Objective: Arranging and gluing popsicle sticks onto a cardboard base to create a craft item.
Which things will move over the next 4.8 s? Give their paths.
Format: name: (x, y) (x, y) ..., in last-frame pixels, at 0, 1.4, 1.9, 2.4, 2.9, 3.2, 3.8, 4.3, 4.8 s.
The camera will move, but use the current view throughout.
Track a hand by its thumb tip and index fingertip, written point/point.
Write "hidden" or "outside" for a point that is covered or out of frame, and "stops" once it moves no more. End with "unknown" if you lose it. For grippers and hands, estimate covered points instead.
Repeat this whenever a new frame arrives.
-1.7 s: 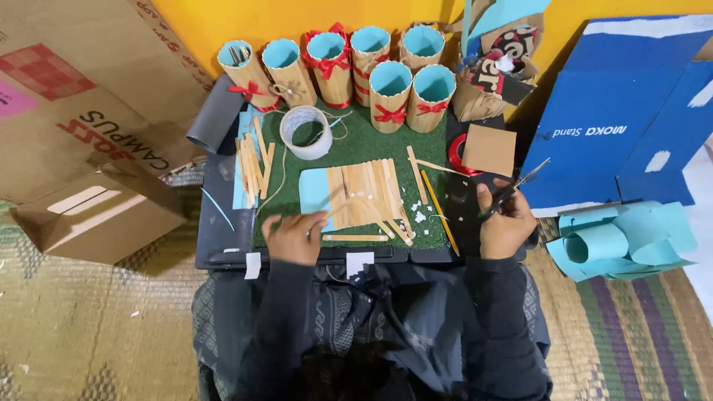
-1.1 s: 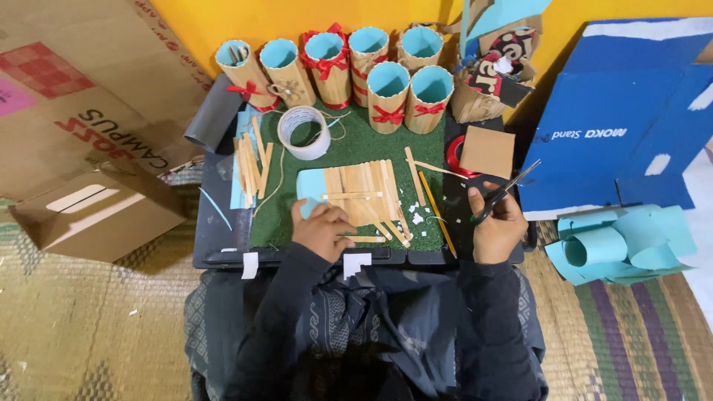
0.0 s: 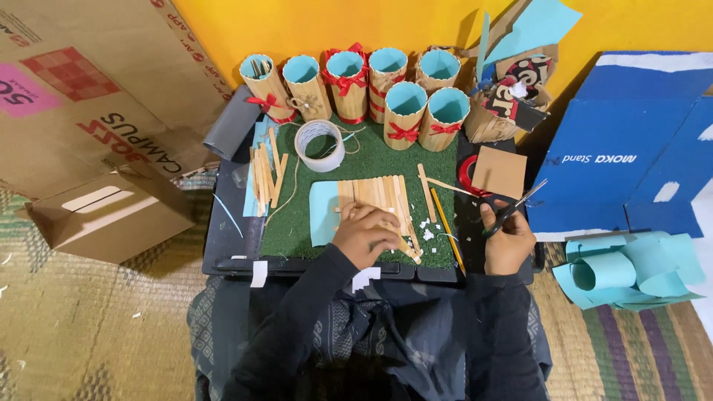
green-handled scissors: (511, 208) (449, 229) (456, 218) stops
wooden popsicle stick: (390, 237) (363, 181) (366, 175) (362, 178) (367, 182) stops
left hand: (399, 243)/(398, 243) (358, 171)/(356, 170) (360, 169)/(358, 168) (380, 196)/(375, 200) (378, 197)/(378, 203) (377, 194)/(376, 203) (376, 194)/(371, 207) stops
right hand: (484, 205)/(497, 202) (464, 261)/(465, 231) (393, 212)/(388, 197) (390, 203)/(389, 197) (383, 207)/(385, 202) (384, 207)/(385, 204) stops

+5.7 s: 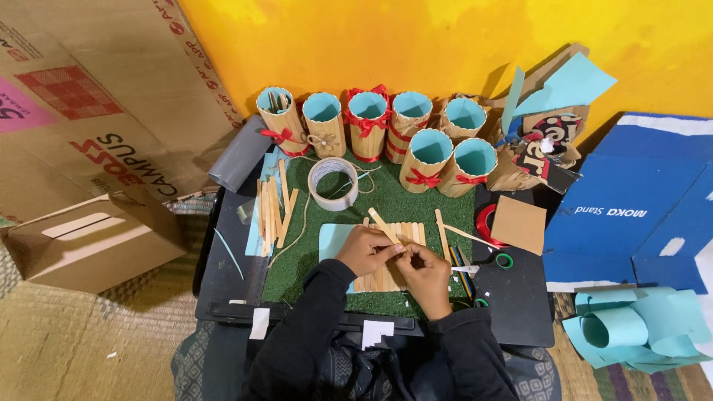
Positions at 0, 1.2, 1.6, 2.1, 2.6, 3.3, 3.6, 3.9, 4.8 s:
wooden popsicle stick: (387, 229) (412, 238) (413, 229) (383, 232) stops
left hand: (398, 243)/(391, 256) (396, 259)/(373, 262) (389, 230)/(386, 237) (393, 235)/(396, 245) (392, 237)/(389, 253) stops
right hand: (402, 255)/(400, 252) (440, 240)/(448, 214) (457, 236)/(457, 225) (413, 247)/(414, 238) (411, 250)/(413, 242) (406, 254)/(407, 248) stops

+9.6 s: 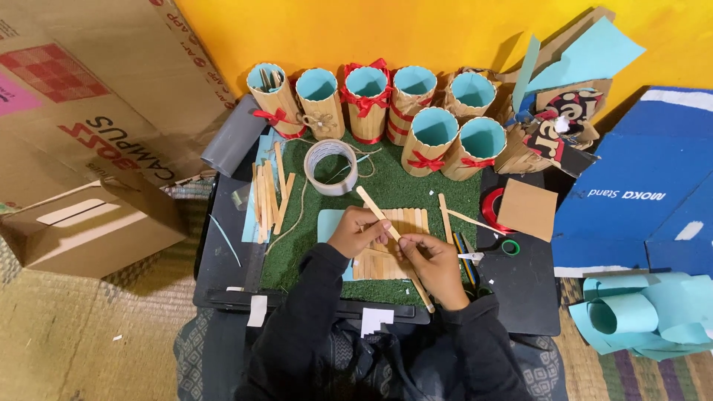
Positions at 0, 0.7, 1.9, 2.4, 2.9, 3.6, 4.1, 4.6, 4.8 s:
wooden popsicle stick: (379, 214) (378, 211) (380, 212) (381, 217) (377, 215) (372, 219) (375, 226) (372, 217) (348, 206)
left hand: (388, 223)/(385, 241) (390, 218)/(388, 236) (395, 240)/(396, 239) (392, 240)/(391, 241) (393, 238)/(395, 241) (398, 232)/(395, 242) (399, 235)/(397, 242) (398, 234)/(397, 240) (375, 214)/(378, 218)
right hand: (400, 241)/(397, 240) (407, 240)/(405, 229) (406, 246)/(407, 243) (403, 246)/(407, 242) (406, 244)/(408, 242) (411, 236)/(412, 230) (411, 232)/(412, 235) (431, 232)/(430, 234) (443, 220)/(436, 229)

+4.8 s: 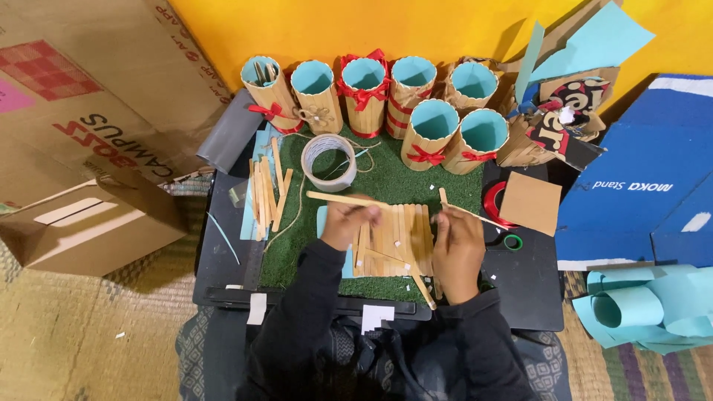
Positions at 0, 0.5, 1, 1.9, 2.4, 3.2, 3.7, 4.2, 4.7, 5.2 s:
blue sheet covered with popsicle sticks: (374, 241) (374, 241) (374, 241) (378, 233) (387, 227) stops
wooden popsicle stick: (348, 200) (303, 232) (310, 277) (382, 243) (370, 238) (369, 230) (366, 229) (364, 228) (365, 227) (371, 228)
wooden popsicle stick: (364, 237) (392, 213) (442, 203) stops
wooden popsicle stick: (388, 260) (372, 255) hidden hidden hidden hidden hidden hidden hidden hidden
wooden popsicle stick: (420, 285) (430, 277) (441, 268) (445, 260) stops
left hand: (375, 209)/(378, 213) (339, 226)/(342, 226) (315, 256)/(325, 247) (344, 255)/(341, 246) (344, 256)/(346, 241) (348, 249)/(344, 243) (351, 247)/(351, 241) (345, 241)/(345, 236) (345, 252)/(345, 249) (355, 252)/(356, 244)
right hand: (444, 214)/(436, 223) (383, 244)/(388, 227) (387, 249)/(390, 236) (390, 248)/(387, 236) (374, 243)/(375, 235) (372, 235)/(374, 227) (367, 234)/(373, 228) (363, 233)/(367, 225) (365, 228)/(373, 229) (393, 226)/(394, 216)

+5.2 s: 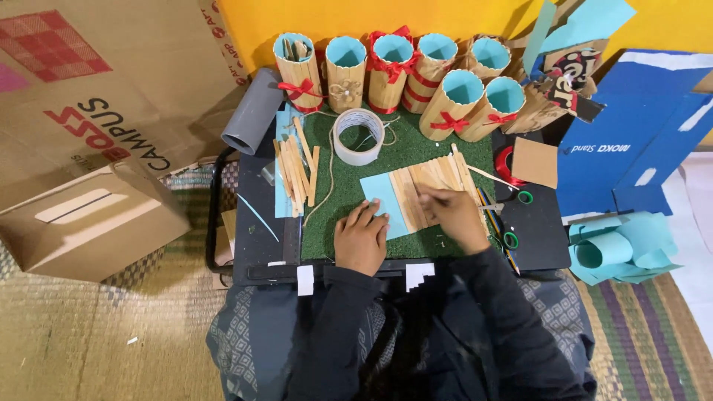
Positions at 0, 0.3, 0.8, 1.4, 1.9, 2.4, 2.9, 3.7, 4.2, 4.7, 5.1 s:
wooden popsicle stick: (461, 173) (461, 173) (461, 173) (461, 173) (461, 173) (462, 188) (410, 222) (410, 227) (414, 225) stops
left hand: (392, 224)/(389, 218) (392, 221)/(390, 216) (385, 227)/(385, 223) (388, 224)/(382, 220) (390, 225)/(390, 218) (392, 226)/(392, 217) (421, 238)/(418, 235) (423, 241)/(418, 242) stops
right hand: (423, 197)/(421, 189) (415, 227)/(414, 214) (412, 201)/(400, 180) (385, 198)/(388, 199) (470, 213)/(475, 200) (485, 212)/(479, 215) (436, 246)/(430, 245) (434, 257)/(431, 250) (434, 254)/(432, 248) (438, 248)/(435, 243) (441, 242)/(438, 239)

